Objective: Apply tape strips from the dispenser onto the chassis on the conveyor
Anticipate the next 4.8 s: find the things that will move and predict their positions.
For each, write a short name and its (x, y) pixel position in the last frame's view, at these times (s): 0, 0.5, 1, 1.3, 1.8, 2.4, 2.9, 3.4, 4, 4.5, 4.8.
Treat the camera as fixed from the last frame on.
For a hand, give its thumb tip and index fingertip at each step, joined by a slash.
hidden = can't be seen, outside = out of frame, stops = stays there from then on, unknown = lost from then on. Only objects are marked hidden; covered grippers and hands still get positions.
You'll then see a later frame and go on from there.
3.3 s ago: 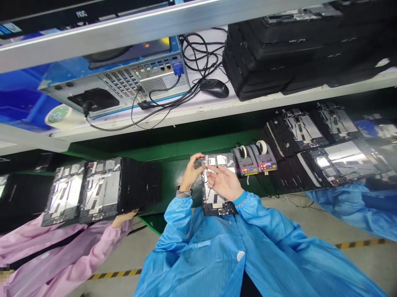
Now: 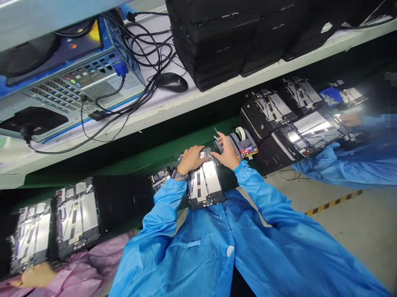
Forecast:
white tape strip: (216, 131) (208, 128) (200, 141) (198, 139) (211, 130) (179, 150) (176, 146) (176, 152) (183, 165) (186, 162) (186, 162)
left hand: (208, 158)/(206, 147) (207, 157)/(206, 148) (207, 157)/(206, 148) (208, 157)/(207, 148) (206, 156)/(206, 147) (180, 167)/(177, 158) (186, 165)/(181, 158) (185, 163)/(181, 158) (185, 163)/(183, 156) (184, 163)/(184, 158) (184, 163)/(185, 159)
right hand: (214, 153)/(219, 134) (212, 150)/(207, 132) (211, 156)/(201, 142) (208, 158)/(200, 140) (208, 156)/(211, 134) (190, 168)/(182, 152) (190, 161)/(178, 148) (190, 160)/(179, 153) (195, 173)/(187, 166) (194, 168)/(186, 166) (195, 168)/(186, 166)

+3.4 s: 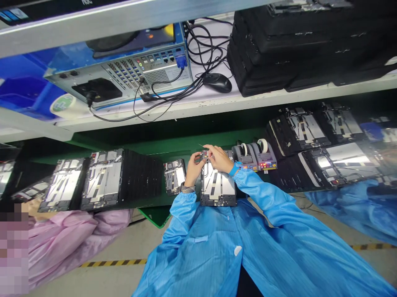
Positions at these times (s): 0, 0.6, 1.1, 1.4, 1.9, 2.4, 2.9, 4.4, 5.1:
white tape strip: (201, 146) (206, 160) (207, 158) (208, 158) (207, 158) (206, 158) (207, 158) hidden hidden
white tape strip: hidden (247, 176) (247, 176) (247, 176) (247, 176) (247, 176) (247, 176) (221, 169) (207, 164)
left hand: (205, 159)/(202, 153) (205, 159)/(204, 152) (205, 159)/(206, 154) (205, 159)/(207, 155) (205, 159)/(207, 156) (205, 160)/(208, 157) (205, 159)/(207, 157) (201, 172)/(201, 170) (203, 165)/(202, 165)
right hand: (211, 157)/(203, 148) (216, 170)/(209, 162) (216, 165)/(207, 161) (217, 165)/(207, 161) (216, 165)/(207, 161) (217, 165)/(206, 165) (214, 168)/(207, 160) (227, 172)/(228, 174) (213, 167)/(213, 168)

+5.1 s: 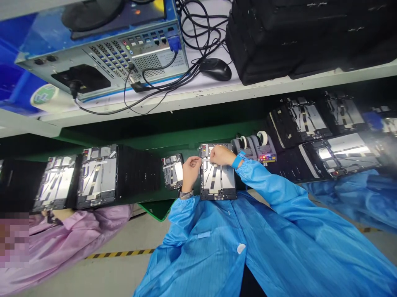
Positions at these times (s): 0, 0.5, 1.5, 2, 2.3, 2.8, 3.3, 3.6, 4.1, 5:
black and silver tablet chassis: (217, 172) (217, 172) (217, 172) (217, 172) (217, 172) (217, 172) (217, 172) (217, 172) (204, 171) (171, 171)
white tape strip: (206, 158) (206, 159) (214, 161) (214, 161) (215, 161) (214, 161) (215, 160) (215, 159) hidden hidden
left hand: (201, 159)/(200, 159) (202, 161)/(201, 159) (202, 161)/(200, 159) (222, 180)/(222, 167) (222, 179)/(222, 168) (222, 179)/(223, 168) (220, 178)/(221, 165) (216, 177)/(213, 162) (188, 182)/(183, 171) (162, 174)/(160, 170)
right hand: (212, 161)/(212, 162) (212, 161)/(212, 162) (220, 161)/(223, 163) (221, 160)/(224, 161) (221, 160)/(224, 161) (221, 160)/(224, 160) (217, 160)/(225, 155) (220, 158)/(230, 154) (214, 175)/(218, 157) (256, 182)/(255, 181)

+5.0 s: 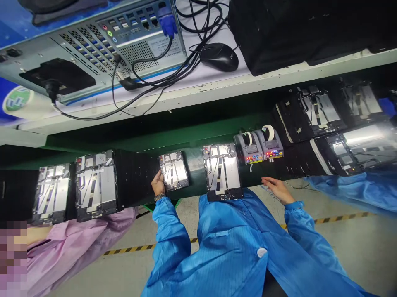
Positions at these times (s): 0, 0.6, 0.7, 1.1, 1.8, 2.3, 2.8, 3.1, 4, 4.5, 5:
black and silver tablet chassis: (174, 172) (177, 168) (181, 166) (186, 166) stops
white tape strip: (251, 167) (251, 167) (252, 167) (256, 167) (207, 159) (207, 159) (212, 157) (216, 158) (218, 161) (218, 160) hidden
left hand: (164, 175)/(162, 171) (173, 177)/(169, 173) (176, 175)/(172, 171) (186, 169)/(185, 165) (203, 161)/(202, 158) (206, 161)/(202, 158) (207, 162)/(204, 158) (208, 164)/(206, 155) (230, 181)/(229, 169) (229, 182)/(229, 169) (221, 176)/(217, 163)
right hand: (264, 181)/(261, 179) (259, 165)/(258, 167) (255, 163)/(254, 166) (256, 168)/(257, 170) (215, 162)/(216, 164) (214, 161)/(215, 162) (218, 161)/(219, 160) (224, 161)/(227, 162) (225, 160)/(228, 161) (225, 160)/(229, 155) (250, 164)/(254, 171)

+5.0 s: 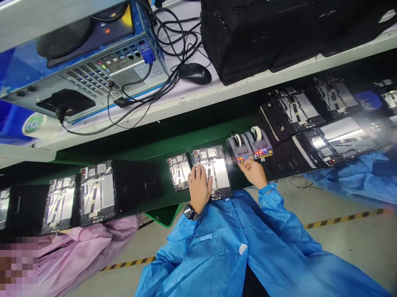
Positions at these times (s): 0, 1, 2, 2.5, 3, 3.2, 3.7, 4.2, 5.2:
white tape strip: (263, 160) (263, 160) (254, 145) (218, 132) (217, 132) (216, 134) (217, 129) (218, 124) (210, 136)
left hand: (210, 177)/(205, 165) (196, 165)/(191, 161) (219, 154)/(214, 144) (218, 153)/(214, 145) stops
right hand: (238, 164)/(242, 170) (265, 158)/(265, 161) (244, 155)/(253, 145) (221, 152)/(220, 133) (221, 152)/(219, 134) (221, 152)/(217, 135) (221, 150)/(219, 131) (222, 146)/(219, 126) (219, 155)/(210, 139)

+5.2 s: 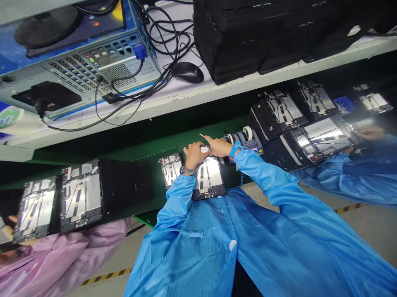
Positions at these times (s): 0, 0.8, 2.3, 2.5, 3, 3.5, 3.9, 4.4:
white tape strip: (202, 135) (203, 135) (201, 134) (220, 126) (224, 129) (189, 150) (183, 148) (183, 148)
left hand: (210, 150)/(205, 146) (211, 151)/(205, 146) (211, 151)/(205, 146) (211, 152)/(205, 146) (212, 153)/(206, 146) (185, 158)/(183, 151) (190, 159)/(187, 154) (190, 158)/(187, 155)
right hand: (212, 153)/(203, 138) (215, 152)/(206, 135) (212, 154)/(205, 136) (217, 146)/(219, 128) (218, 144)/(223, 132) (198, 160)/(191, 151) (194, 154)/(186, 149) (194, 154)/(185, 149)

